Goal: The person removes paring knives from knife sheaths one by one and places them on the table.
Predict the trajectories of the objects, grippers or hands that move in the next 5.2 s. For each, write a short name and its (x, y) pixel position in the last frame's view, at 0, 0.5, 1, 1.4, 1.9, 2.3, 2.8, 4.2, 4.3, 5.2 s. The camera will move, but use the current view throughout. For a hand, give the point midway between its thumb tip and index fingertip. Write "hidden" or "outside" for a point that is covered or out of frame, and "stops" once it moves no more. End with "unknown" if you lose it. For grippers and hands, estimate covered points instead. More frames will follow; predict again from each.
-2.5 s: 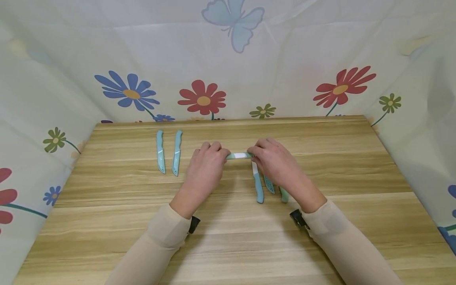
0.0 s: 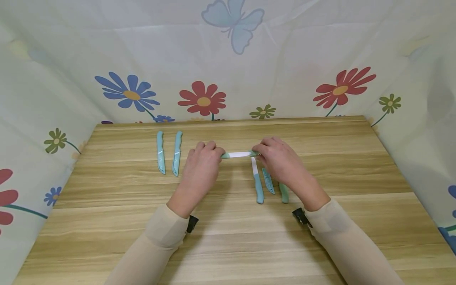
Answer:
green-handled paring knife: (227, 155) (225, 155) (224, 155) (222, 155) (219, 155) (219, 157) (218, 158) (232, 174) stops
left hand: (217, 156) (216, 156) (214, 155) (213, 156) (210, 155) (209, 155) (208, 161) (221, 180) (222, 180) (226, 178)
right hand: (250, 155) (251, 154) (252, 153) (254, 153) (254, 154) (253, 155) (245, 158) (239, 175) stops

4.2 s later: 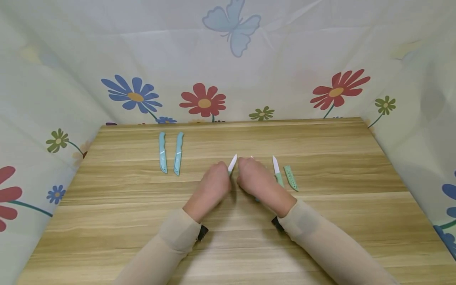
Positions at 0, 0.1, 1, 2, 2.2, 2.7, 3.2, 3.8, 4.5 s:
green-handled paring knife: (230, 170) (230, 170) (233, 170) (238, 170) (238, 170) (237, 177) (236, 197) stops
left hand: (221, 178) (221, 178) (225, 177) (233, 175) (233, 175) (230, 174) (225, 169) (212, 161) (190, 145)
right hand: (238, 174) (237, 174) (240, 175) (243, 179) (243, 179) (242, 175) (237, 169) (234, 166) (228, 168)

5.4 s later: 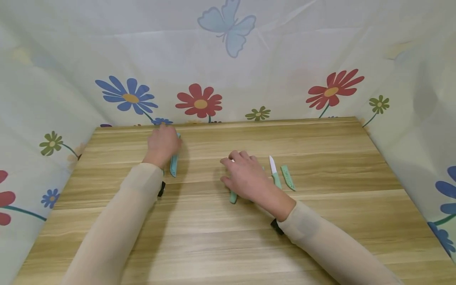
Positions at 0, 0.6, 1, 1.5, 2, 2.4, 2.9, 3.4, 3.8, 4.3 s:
blue-handled paring knife: (178, 136) (177, 153) (177, 153) (182, 153) (184, 153) (185, 152) (188, 150) (193, 143) (195, 139) (199, 139)
blue knife sheath: (174, 165) (175, 165) (176, 165) (189, 164) (193, 164) (193, 161) (197, 158) (204, 152) (210, 147) (216, 146)
left hand: (172, 139) (171, 134) (172, 139) (174, 143) (175, 143) (175, 144) (174, 141) (181, 132) stops
right hand: (218, 169) (217, 170) (214, 168) (205, 165) (197, 169) (195, 168) (201, 164) (209, 158) (213, 154) (219, 150)

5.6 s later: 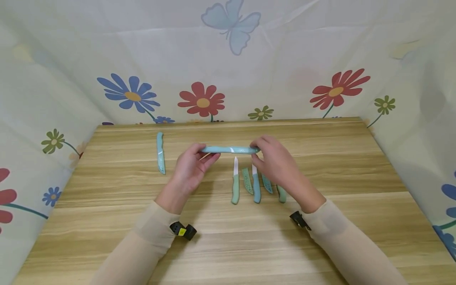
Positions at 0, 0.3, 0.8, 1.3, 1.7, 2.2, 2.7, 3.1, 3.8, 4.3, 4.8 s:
blue-handled paring knife: (224, 150) (228, 153) (231, 156) (230, 156) (230, 155) (231, 154) (235, 154) (235, 154) (235, 158) stops
left hand: (203, 145) (206, 149) (209, 152) (210, 152) (209, 144) (223, 150) (231, 155) (227, 154) (227, 158) stops
right hand: (247, 152) (251, 155) (253, 158) (252, 158) (253, 157) (254, 155) (253, 155) (253, 156) (243, 156) (239, 160) (240, 160)

